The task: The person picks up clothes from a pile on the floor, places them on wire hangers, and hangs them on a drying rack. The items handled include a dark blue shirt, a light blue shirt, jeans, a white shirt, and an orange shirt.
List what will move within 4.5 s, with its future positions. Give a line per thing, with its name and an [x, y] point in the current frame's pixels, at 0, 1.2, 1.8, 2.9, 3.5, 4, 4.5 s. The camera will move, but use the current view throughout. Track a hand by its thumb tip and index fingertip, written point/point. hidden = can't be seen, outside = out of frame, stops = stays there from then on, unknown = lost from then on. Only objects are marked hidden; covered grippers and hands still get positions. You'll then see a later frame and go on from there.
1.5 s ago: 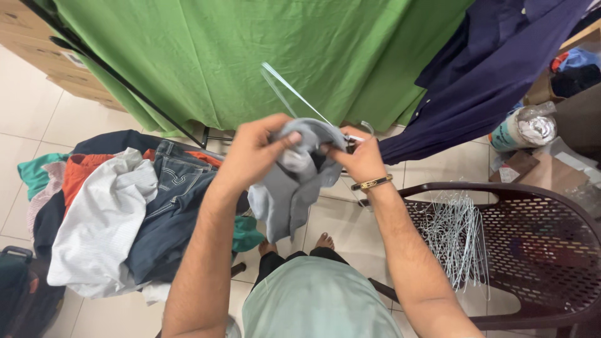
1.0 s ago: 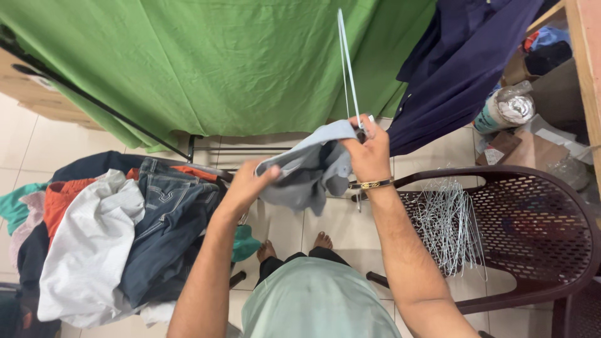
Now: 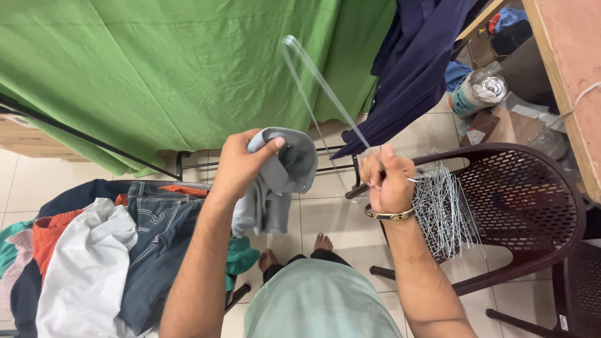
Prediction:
light blue button-up shirt: [274, 180] [300, 187] [289, 179] [278, 181] [272, 199] [275, 188] [276, 190]
pale wire hanger: [349, 141] [343, 135] [365, 120] [315, 180] [311, 187] [315, 187] [316, 185]
left hand: [282, 141]/[280, 143] [298, 154]/[302, 147] [293, 140]/[299, 140] [253, 123]/[258, 141] [245, 149]/[257, 155] [251, 159]/[253, 147] [245, 151]/[255, 144]
right hand: [393, 150]/[380, 184] [376, 167]/[356, 155] [382, 164]/[379, 162] [335, 189]/[331, 184] [324, 194]/[324, 190] [329, 194]/[331, 185] [330, 192]/[332, 185]

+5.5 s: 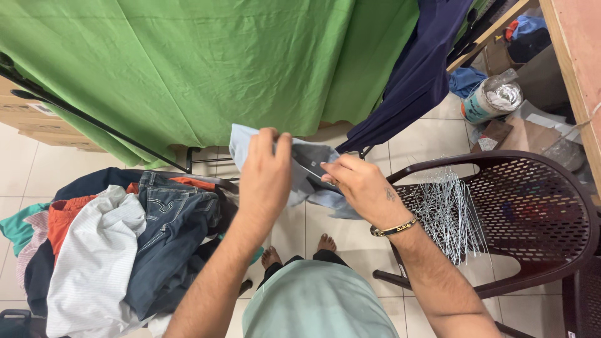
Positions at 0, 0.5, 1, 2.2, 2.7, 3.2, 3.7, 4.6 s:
light blue button-up shirt: [300, 177] [315, 185] [322, 188] [310, 160] [301, 170] [305, 179] [317, 180] [373, 151]
pale wire hanger: [317, 176] [334, 162] [342, 159] [319, 128] [317, 136] [313, 155] [321, 148] [396, 37]
left hand: [282, 160]/[285, 134] [293, 181]/[301, 150] [288, 162]/[291, 138] [258, 160]/[264, 144] [245, 155]/[257, 141] [275, 146]/[276, 141] [282, 157]/[282, 142] [384, 54]/[364, 32]
right hand: [329, 180]/[325, 167] [340, 153]/[335, 145] [338, 137]/[341, 130] [333, 158]/[344, 152] [359, 149]/[362, 137] [346, 175]/[350, 172] [357, 167]/[362, 162] [410, 90]/[393, 90]

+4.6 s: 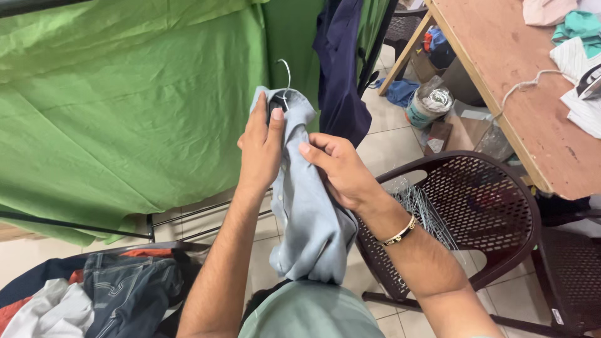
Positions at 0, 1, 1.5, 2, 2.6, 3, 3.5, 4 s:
light blue button-up shirt: [308, 192] [339, 118] [361, 119] [360, 102] [340, 99] stops
pale wire hanger: [285, 99] outside outside outside outside hidden hidden hidden
left hand: [277, 115]/[261, 96] [338, 0]/outside [379, 8]/outside [363, 14]/outside [333, 85]/[304, 59] [283, 147]/[252, 131] [207, 235]/[189, 230] [85, 316]/[63, 323]
right hand: [303, 145]/[291, 147] [352, 29]/[344, 30] [388, 21]/[394, 18] [380, 21]/[385, 18] [364, 88]/[384, 67] [343, 140]/[359, 126] [213, 247]/[210, 234] [123, 315]/[126, 301]

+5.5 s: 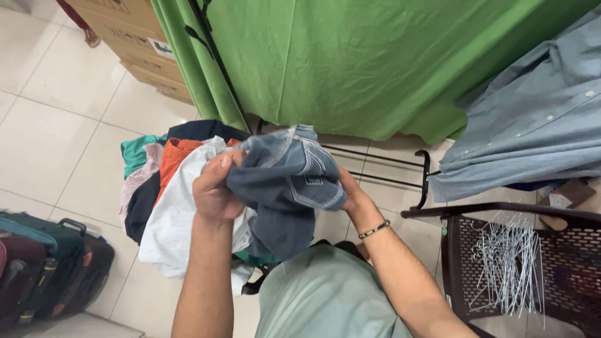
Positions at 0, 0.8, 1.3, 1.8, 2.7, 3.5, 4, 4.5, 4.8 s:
blue denim jeans: [282, 188] [442, 165] [405, 202] [450, 244] [498, 244] [503, 242] [503, 243] [502, 243] [498, 233]
pale wire hanger: hidden hidden hidden hidden hidden hidden [539, 235] [550, 227] [566, 229]
left hand: [222, 157]/[237, 173] [426, 176]/[413, 134] [392, 156]/[397, 152] [483, 205]/[472, 195] [505, 234]/[496, 231] [511, 236]/[503, 233] [511, 238]/[502, 234] [509, 236]/[499, 232] [506, 220]/[496, 217]
right hand: [323, 159]/[307, 156] [408, 186]/[413, 160] [445, 222]/[451, 202] [449, 280]/[451, 270] [548, 266]/[547, 263] [518, 258]/[522, 254] [534, 252]/[537, 250] [554, 253]/[553, 252] [556, 257]/[561, 252]

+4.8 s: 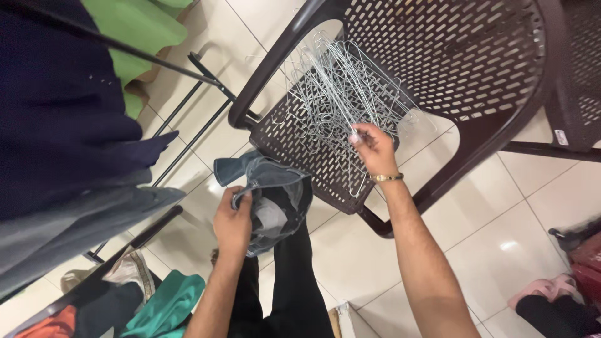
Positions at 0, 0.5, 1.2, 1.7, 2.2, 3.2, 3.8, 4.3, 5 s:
blue denim jeans: [270, 197] [220, 287] outside outside outside outside outside outside outside
pale wire hanger: [329, 94] [313, 202] outside [141, 321] [273, 248] outside outside outside outside
left hand: [247, 193]/[243, 192] [186, 279]/[186, 264] outside outside outside outside outside outside outside
right hand: [351, 139]/[352, 125] [314, 243]/[318, 234] outside outside [263, 282]/[281, 280] outside outside outside outside

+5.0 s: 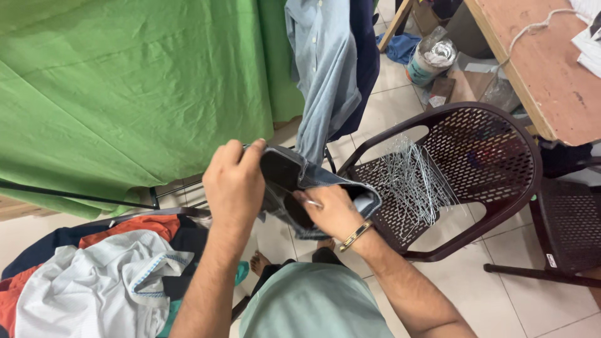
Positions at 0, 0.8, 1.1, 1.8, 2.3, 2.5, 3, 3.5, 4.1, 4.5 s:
blue denim jeans: [296, 188] [305, 188] [302, 189] [310, 181] [313, 180] [317, 179] [313, 175] [305, 173] [289, 157] [266, 130]
pale wire hanger: [308, 200] [298, 180] [307, 172] [322, 162] [320, 164] [321, 165] [321, 159] [309, 162] [305, 142] [287, 110]
left hand: [253, 159]/[260, 142] [247, 153]/[244, 141] [227, 156]/[230, 132] [237, 172]/[233, 159] [238, 156]/[232, 129] [267, 152]/[273, 139] [237, 162]/[243, 163] [236, 167]/[244, 147] [200, 143]/[201, 132] [174, 119]/[171, 108]
right hand: [297, 194]/[301, 193] [289, 183]/[302, 185] [304, 180]/[316, 187] [327, 154]/[332, 172] [319, 159]/[324, 168] [319, 161]/[325, 167] [321, 154]/[326, 158] [311, 155]/[316, 161] [390, 126]/[406, 96] [332, 139]/[340, 106]

